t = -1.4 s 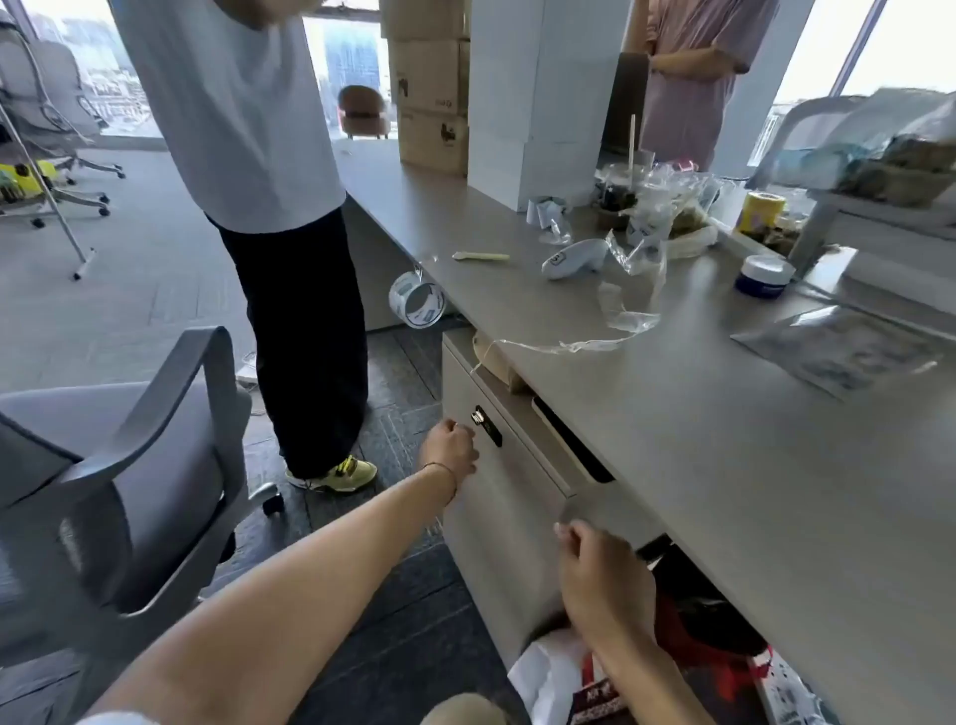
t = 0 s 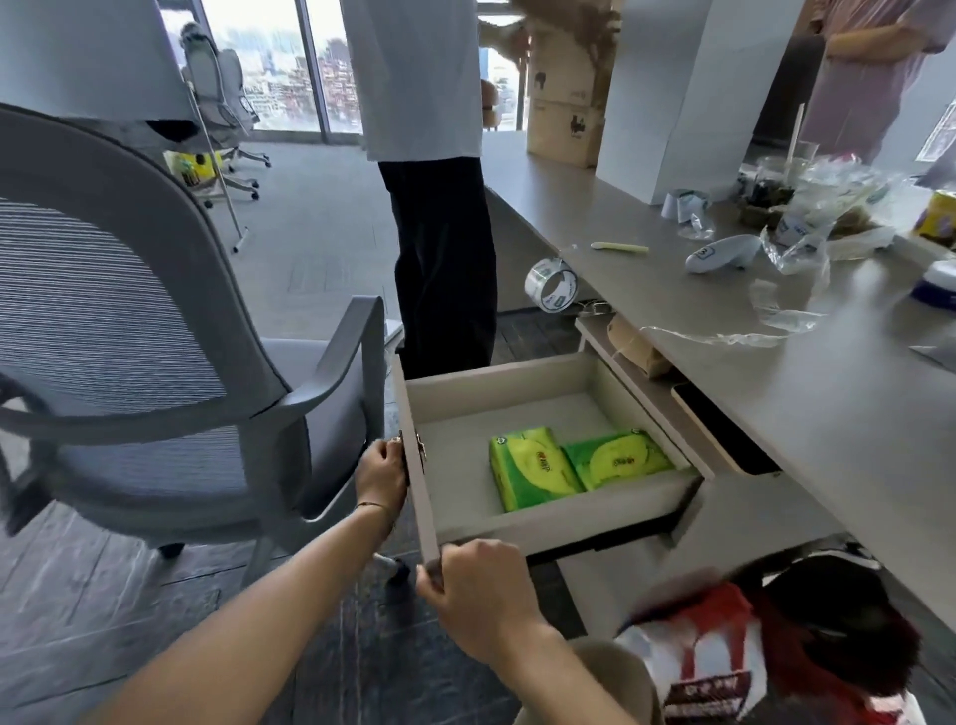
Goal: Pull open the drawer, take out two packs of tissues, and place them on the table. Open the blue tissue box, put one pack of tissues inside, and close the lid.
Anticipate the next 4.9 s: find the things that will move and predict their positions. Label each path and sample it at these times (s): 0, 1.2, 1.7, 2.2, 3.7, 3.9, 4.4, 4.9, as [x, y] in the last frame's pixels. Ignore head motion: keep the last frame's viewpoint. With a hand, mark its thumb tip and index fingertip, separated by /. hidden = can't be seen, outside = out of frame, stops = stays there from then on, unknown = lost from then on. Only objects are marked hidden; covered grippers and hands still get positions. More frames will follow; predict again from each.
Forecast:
green tissue pack: [615, 460] [567, 450] [570, 434] [596, 417] outside outside outside outside
green tissue pack: [533, 469] [487, 478] [481, 476] [491, 470] [839, 398] [822, 377] stops
left hand: [394, 441]/[400, 466] [456, 473]/[494, 437] [456, 488]/[479, 428] [493, 498]/[499, 427] outside outside outside unknown
right hand: [415, 562]/[444, 569] [587, 472]/[560, 425] [546, 443]/[575, 405] [561, 428]/[599, 356] outside outside unknown

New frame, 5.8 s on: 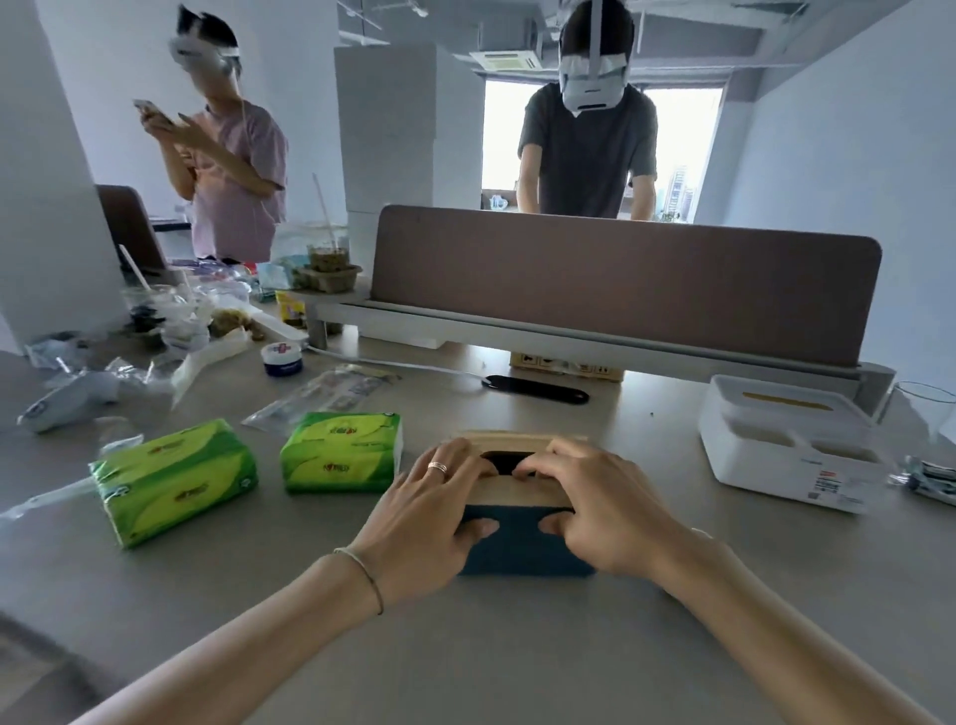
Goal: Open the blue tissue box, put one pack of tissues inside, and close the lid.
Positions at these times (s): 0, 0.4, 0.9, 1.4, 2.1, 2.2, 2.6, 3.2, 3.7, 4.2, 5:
green tissue pack: [342, 451] [342, 451] [342, 451] [342, 451] [342, 451] [342, 451] [342, 451] [342, 451] [342, 451] [342, 451] [372, 416]
blue tissue box: [523, 526] [516, 527] [519, 525] [526, 507] stops
slotted wooden lid: [518, 466] [514, 469] [525, 453] [548, 429] [923, 616] outside outside outside stops
left hand: [501, 519]/[499, 465] [483, 553]/[440, 426] [485, 551]/[464, 442] [540, 506]/[495, 364] outside outside outside [774, 505]/[761, 448] [545, 461]/[544, 434] [436, 448]/[439, 411] [371, 453]/[385, 363]
right hand: [533, 517]/[508, 464] [496, 454]/[527, 496] [497, 446]/[531, 498] [532, 420]/[552, 465] outside outside outside [818, 496]/[773, 475] [583, 434]/[559, 429] [475, 417]/[455, 414] [428, 421]/[415, 373]

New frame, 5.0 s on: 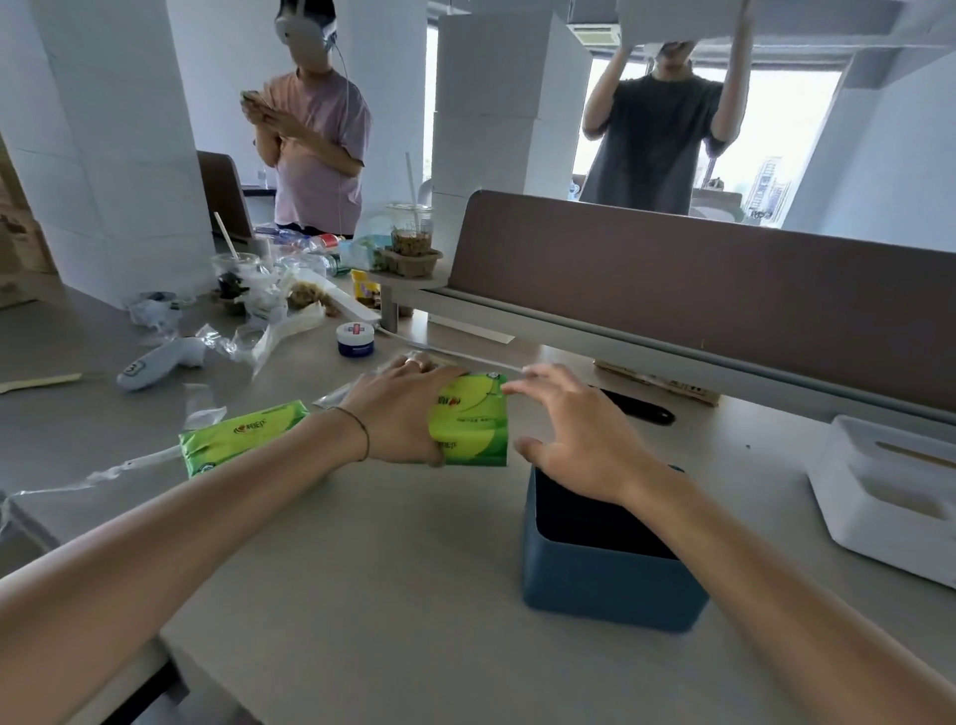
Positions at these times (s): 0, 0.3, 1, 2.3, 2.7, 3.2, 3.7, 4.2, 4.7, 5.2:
green tissue pack: [448, 419] [535, 394] [624, 504] [594, 510] [594, 510] [594, 510] [594, 510] [594, 510] [594, 510] hidden
slotted wooden lid: outside outside outside outside outside outside [948, 599] [657, 492] [597, 493] [600, 493]
left hand: [448, 462]/[469, 365] [531, 447]/[546, 336] [639, 561]/[633, 459] outside outside outside outside [647, 561]/[653, 452] [556, 548]/[585, 428] [562, 545]/[587, 430]
right hand: [516, 439]/[505, 383] [550, 447]/[563, 333] [665, 556]/[645, 471] outside outside outside outside [750, 590]/[714, 449] [656, 572]/[624, 441] [665, 570]/[629, 446]

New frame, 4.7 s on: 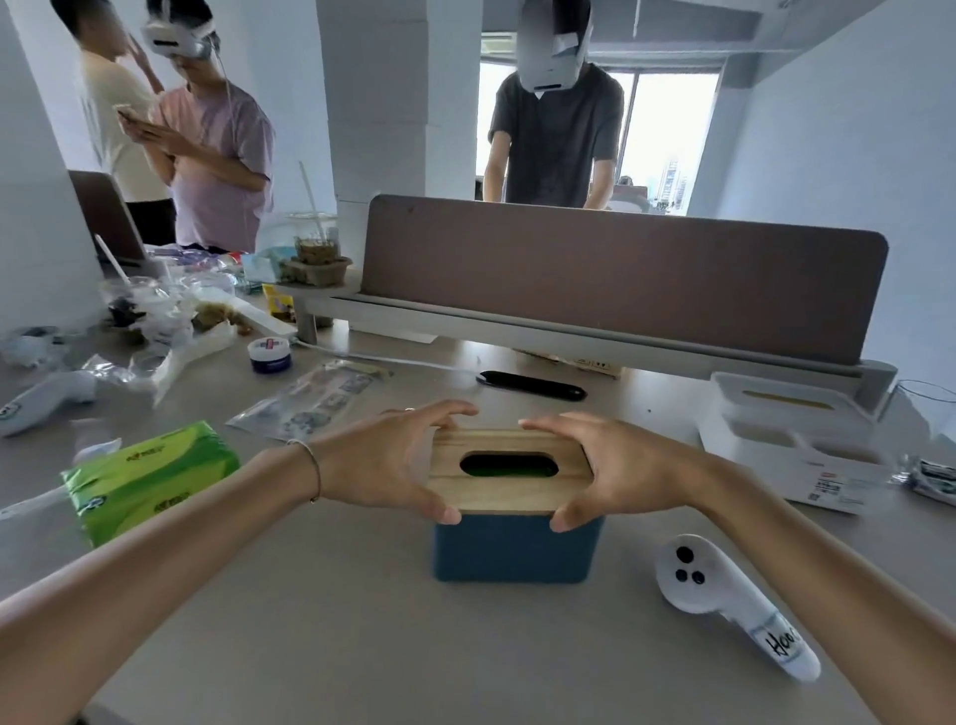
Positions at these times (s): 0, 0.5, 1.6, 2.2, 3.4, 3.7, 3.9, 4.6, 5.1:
blue tissue box: [515, 531] [515, 531] [508, 505] [508, 508] [505, 510] [503, 497] [504, 459] [484, 391] [477, 375]
slotted wooden lid: [511, 469] [514, 468] [510, 452] [509, 453] [505, 456] [503, 447] [501, 409] [490, 353] [479, 347]
left hand: [460, 520]/[482, 408] [466, 517]/[486, 410] [456, 454]/[439, 426] [453, 443]/[445, 413] [443, 464]/[452, 422] [445, 447]/[463, 412] [480, 424]/[492, 399] [463, 398]/[474, 346] [521, 390]/[530, 336]
right hand: [551, 527]/[519, 415] [558, 524]/[525, 419] [568, 469]/[573, 423] [536, 482]/[526, 461] [514, 489]/[512, 423] [499, 500]/[511, 419] [490, 450]/[511, 390] [476, 378]/[493, 349] [524, 372]/[528, 328]

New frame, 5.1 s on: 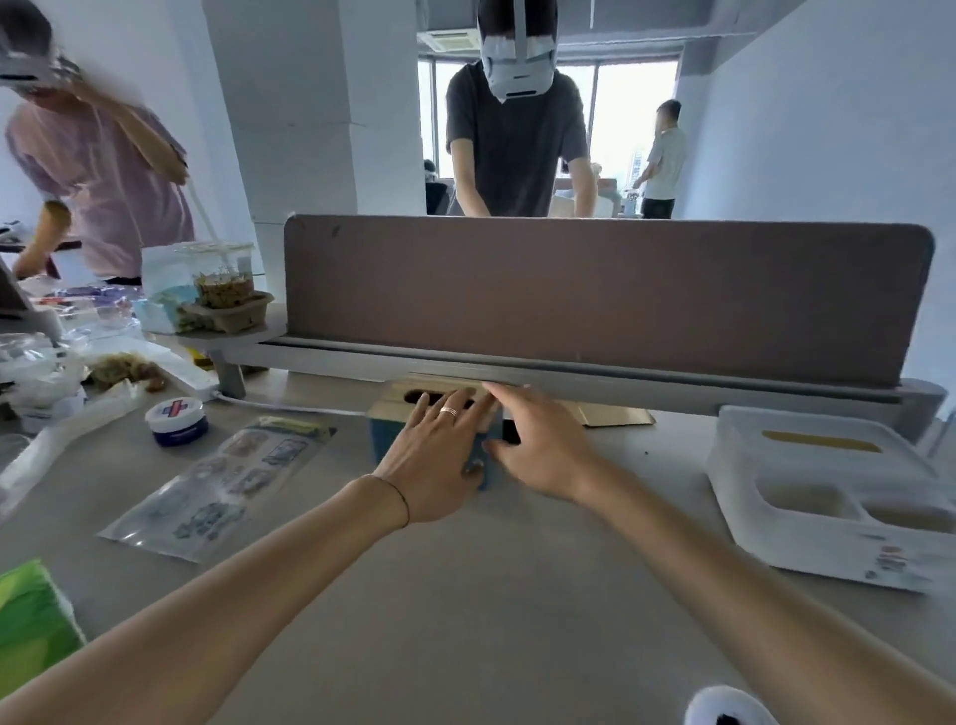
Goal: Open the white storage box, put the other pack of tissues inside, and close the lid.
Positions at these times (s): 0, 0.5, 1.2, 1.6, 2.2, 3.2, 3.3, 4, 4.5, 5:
white storage box: [836, 508] [809, 507] [751, 505] [574, 564] [453, 699] [475, 671] [473, 678] [452, 654] stops
white slotted plastic lid: [836, 463] [814, 460] [749, 454] [570, 485] [457, 594] [470, 569] [470, 566] [238, 572] outside outside
left hand: [485, 458]/[492, 385] [779, 520]/[777, 481] [736, 520]/[717, 498] [517, 598]/[524, 550] outside [371, 518]/[396, 529] [375, 524]/[391, 549] [156, 650]/[173, 542] outside/[100, 704] outside
right hand: [486, 438]/[489, 375] [824, 538]/[823, 499] [769, 534]/[751, 510] [561, 622]/[553, 589] outside [398, 628]/[384, 558] [400, 625]/[387, 554] [120, 647]/[149, 575] outside/[69, 719] [1, 664]/[10, 626]

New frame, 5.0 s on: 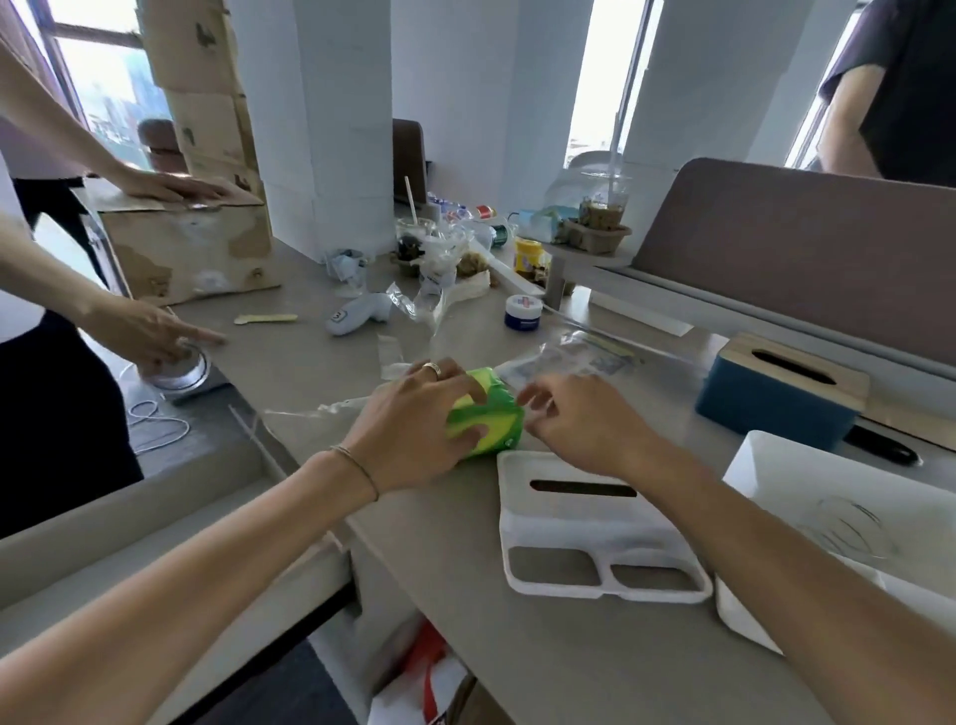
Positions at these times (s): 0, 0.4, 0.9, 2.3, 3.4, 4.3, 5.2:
green tissue pack: [466, 414] [456, 419] [551, 374] [845, 504] [872, 515] stops
white slotted plastic lid: [595, 525] [595, 525] [595, 525] [595, 525] [590, 524] [873, 507] [887, 537]
left hand: [487, 433]/[483, 397] [465, 450]/[453, 374] [552, 409]/[553, 324] [811, 505]/[841, 427] [571, 534]/[559, 502] [841, 510]/[847, 468] [855, 538]/[868, 498]
right hand: [521, 416]/[515, 398] [486, 432]/[481, 372] [585, 403]/[582, 326] [890, 503]/[891, 439] [634, 543]/[603, 486] [930, 560]/[898, 473] [940, 595]/[925, 507]

